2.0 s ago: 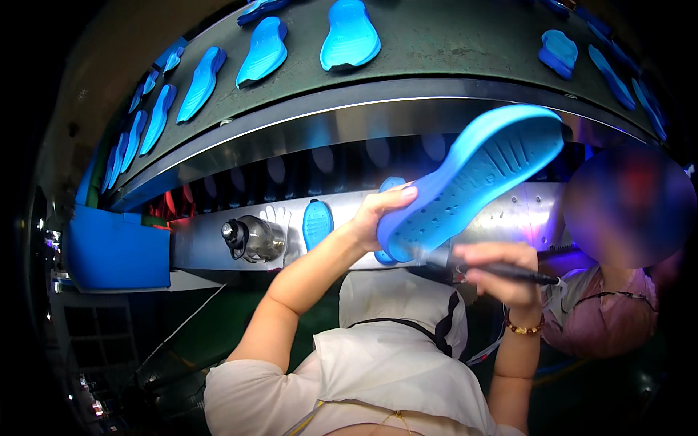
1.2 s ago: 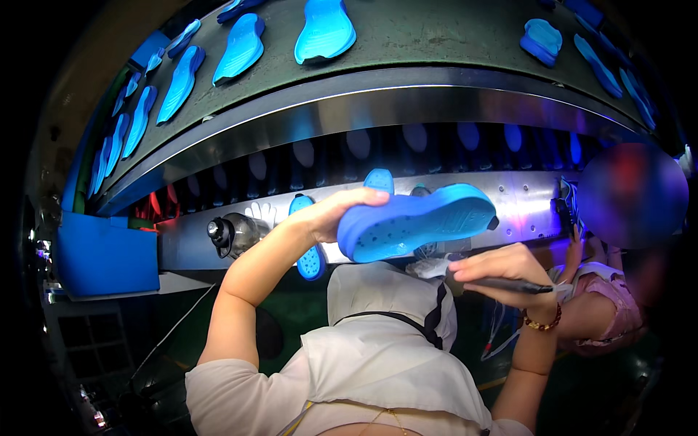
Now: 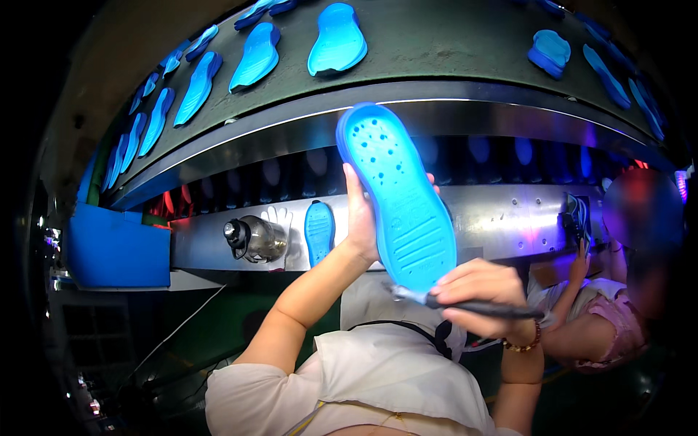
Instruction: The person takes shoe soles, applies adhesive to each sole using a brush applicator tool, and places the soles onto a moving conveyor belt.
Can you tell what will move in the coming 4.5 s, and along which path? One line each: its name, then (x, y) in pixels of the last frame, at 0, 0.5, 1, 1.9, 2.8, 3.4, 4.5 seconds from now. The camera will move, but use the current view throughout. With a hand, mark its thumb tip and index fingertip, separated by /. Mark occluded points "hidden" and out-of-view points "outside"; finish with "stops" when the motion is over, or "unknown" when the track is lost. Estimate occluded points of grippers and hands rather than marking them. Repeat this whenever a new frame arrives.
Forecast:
blue shoe sole: (397, 198) (426, 166) (439, 153) (473, 240) (465, 209) (417, 29) (417, 29)
blue shoe sole: (549, 52) (549, 52) (549, 52) (549, 52) (549, 52) (549, 52) (481, 157)
black-handled glue brush with tube: (469, 305) (490, 258) (470, 286) (498, 285) (515, 256) (514, 271) (543, 267)
left hand: (342, 165)/(421, 161) (372, 169)/(440, 160) (388, 161)/(438, 153) (459, 212)/(458, 229) (438, 196)/(454, 204) (486, 54)/(474, 54) (425, 192)/(467, 184)
right hand: (454, 300)/(451, 284) (479, 268)/(479, 248) (465, 278)/(466, 262) (480, 289)/(472, 282) (501, 250)/(497, 237) (513, 268)/(509, 259) (542, 272)/(545, 256)

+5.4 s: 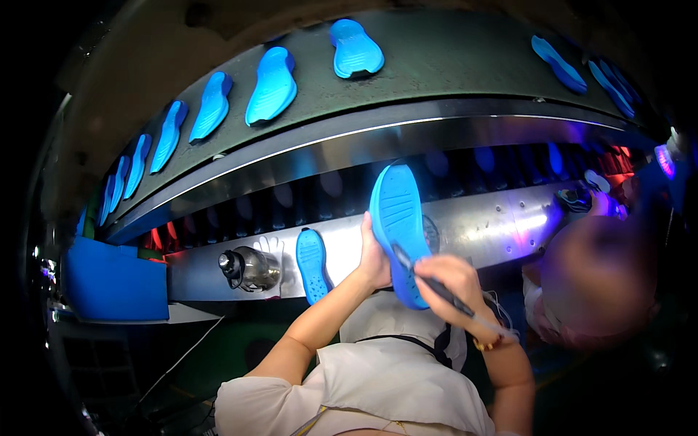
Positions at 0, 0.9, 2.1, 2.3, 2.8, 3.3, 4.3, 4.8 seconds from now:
blue shoe sole: (400, 232) (404, 218) (448, 193) (458, 229) (434, 259) (401, 232) (387, 194) (423, 167)
black-handled glue brush with tube: (436, 287) (471, 261) (473, 285) (467, 300) (482, 292) (480, 303) (461, 299) (457, 277)
left hand: (364, 213)/(418, 218) (349, 201)/(425, 201) (390, 211)/(425, 207) (408, 220)/(438, 224) (410, 233)/(421, 251) (353, 183)/(401, 203) (330, 172)/(399, 162) (376, 190)/(418, 179)
right hand: (423, 280)/(422, 269) (447, 279)/(444, 264) (455, 290)/(450, 272) (449, 311)/(442, 297) (466, 301)/(459, 289) (478, 312)/(477, 291) (450, 303)/(444, 288) (449, 274)/(447, 256)

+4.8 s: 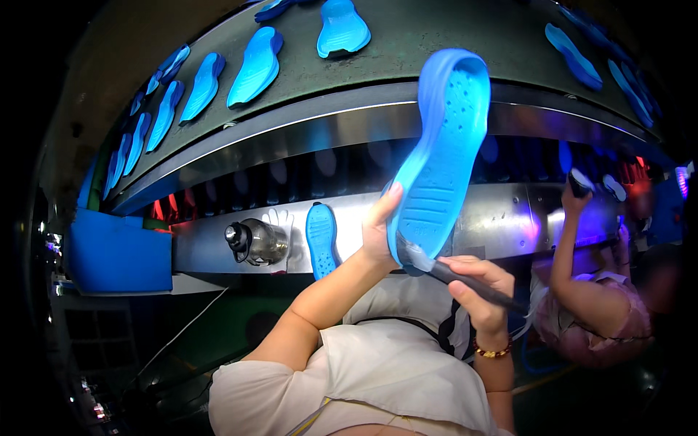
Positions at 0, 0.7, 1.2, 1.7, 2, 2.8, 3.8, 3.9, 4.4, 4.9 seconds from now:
blue shoe sole: (441, 158) (450, 149) (453, 237) (445, 225) (450, 216) (425, 27) stops
blue shoe sole: (573, 56) (573, 56) (573, 56) (573, 56) (573, 56) (573, 56) (522, 119) (515, 139) (481, 238) (454, 213)
black-handled glue brush with tube: (464, 281) (459, 286) (469, 282) (503, 259) (513, 219) (502, 265) (541, 245) (549, 243) (514, 205) (484, 281)
left hand: (388, 182)/(434, 172) (392, 151)/(437, 156) (446, 210)/(449, 228) (428, 198)/(443, 212) (430, 192)/(450, 209) (472, 40)/(492, 54) (434, 174)/(438, 142) (418, 201)/(436, 162) (425, 189)/(482, 208) (395, 171)/(452, 185)
right hand: (456, 277)/(457, 259) (444, 295)/(442, 281) (463, 286)/(454, 276) (485, 270)/(477, 252) (504, 208)/(506, 200) (491, 260)/(489, 249) (535, 247)/(536, 231) (547, 248)/(548, 231) (505, 203)/(502, 192) (470, 278)/(468, 266)

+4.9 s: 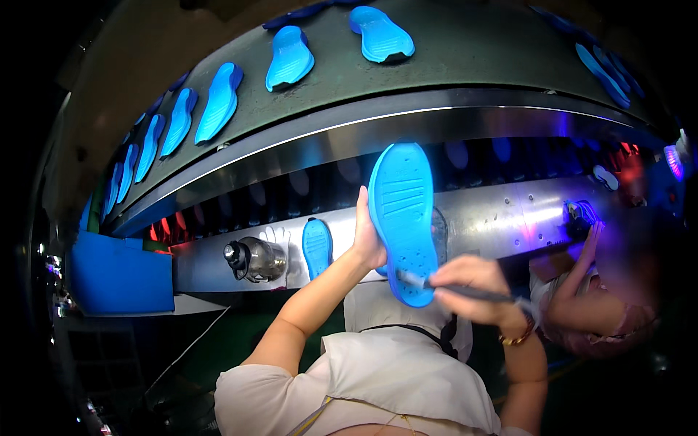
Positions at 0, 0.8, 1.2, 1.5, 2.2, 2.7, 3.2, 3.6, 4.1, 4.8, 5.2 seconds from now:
blue shoe sole: (405, 223) (399, 197) (376, 177) (388, 175) (476, 216) (453, 249) (431, 231) (426, 223) (414, 210) (435, 160) (436, 153)
black-handled glue brush with tube: (458, 289) (479, 250) (479, 288) (486, 279) (475, 279) (502, 277) (499, 281) (482, 229) (480, 277) (485, 246) (476, 272)
left hand: (362, 187)/(422, 194) (334, 180)/(423, 167) (302, 164)/(387, 131) (316, 153)/(402, 133) (429, 208)/(459, 216) (435, 224)/(444, 244) (395, 195)/(420, 213) (380, 186)/(437, 185) (359, 181)/(427, 170) (370, 182)/(432, 168) (389, 164)/(430, 156)
right hand: (443, 286)/(439, 275) (457, 264)/(455, 246) (465, 292)/(462, 278) (470, 286)/(466, 268) (463, 289)/(457, 275) (487, 284)/(478, 274) (487, 289)/(483, 276) (465, 234)/(464, 220) (458, 280)/(454, 269) (479, 256)/(478, 237) (473, 272)/(471, 254)

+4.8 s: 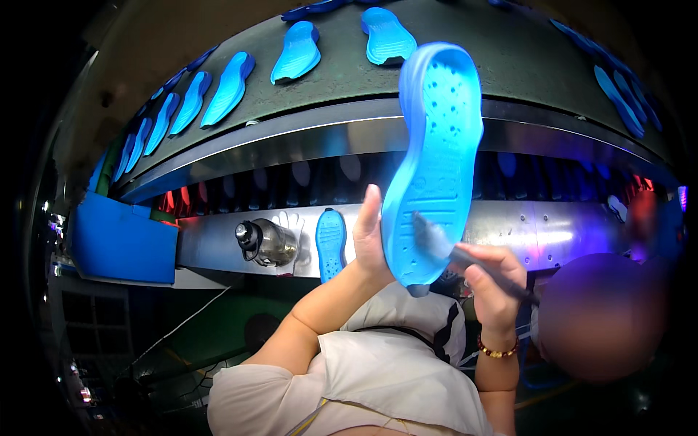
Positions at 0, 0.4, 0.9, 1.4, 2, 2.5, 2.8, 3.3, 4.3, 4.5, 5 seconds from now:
blue shoe sole: (434, 167) (436, 159) (451, 162) (458, 236) (449, 236) (446, 231) (429, 212) (439, 216) (487, 132) (468, 44) (468, 44)
blue shoe sole: (421, 196) (421, 196) (421, 196) (421, 196) (421, 196) (421, 196) (421, 196) (421, 196) (421, 196) (421, 196) (411, 230)
black-handled glue brush with tube: (474, 265) (458, 291) (451, 320) (477, 297) (507, 270) (517, 233) (519, 267) (451, 285) (504, 291) (501, 285) (499, 278)
left hand: (361, 181)/(430, 174) (383, 165)/(428, 161) (402, 153)/(443, 160) (445, 201)/(449, 219) (433, 207)/(439, 222) (421, 205)/(444, 219) (399, 204)/(426, 208) (404, 210)/(433, 214) (433, 111)/(468, 119) (440, 71)/(475, 82) (403, 262)/(397, 261)
right hand: (465, 275)/(469, 254) (455, 291)/(455, 271) (440, 314)/(436, 300) (466, 304)/(459, 293) (499, 281)/(492, 267) (495, 233)/(495, 224) (503, 261)/(509, 241) (452, 267)/(450, 241) (498, 273)/(521, 250) (495, 266)/(514, 246) (486, 261)/(510, 236)

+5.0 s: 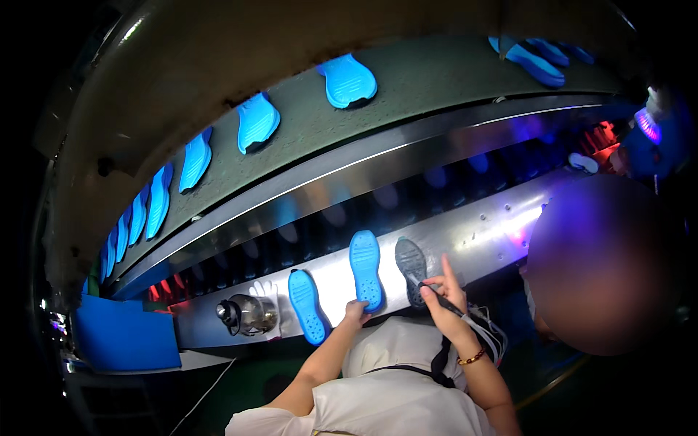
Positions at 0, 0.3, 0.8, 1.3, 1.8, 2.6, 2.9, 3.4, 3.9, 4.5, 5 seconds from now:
blue shoe sole: (365, 270) (353, 283) (379, 309) (351, 286) (287, 267) (345, 270) (380, 275) (395, 273) (389, 279) (365, 253) (332, 232)
black-handled glue brush with tube: (445, 302) (438, 295) (410, 311) (391, 348) (387, 331) (462, 260) (435, 248) (410, 252) (433, 256) (433, 280) (447, 284)
left hand: (368, 301)/(365, 301) (320, 314)/(344, 303) (372, 319)/(396, 295) (347, 303)/(369, 270) (309, 292)/(288, 244) (325, 258)/(362, 236) (339, 256)/(399, 246) (358, 255)/(407, 245) (349, 253)/(408, 248) (318, 243)/(391, 225) (279, 231)/(354, 195)
right hand: (425, 290)/(446, 256) (431, 289)/(445, 248) (411, 300)/(403, 261) (395, 327)/(364, 308) (384, 311)/(360, 294) (457, 266)/(451, 249) (432, 250)/(424, 238) (400, 252)/(398, 243) (416, 271)/(411, 257) (424, 295)/(415, 281) (438, 299)/(431, 285)

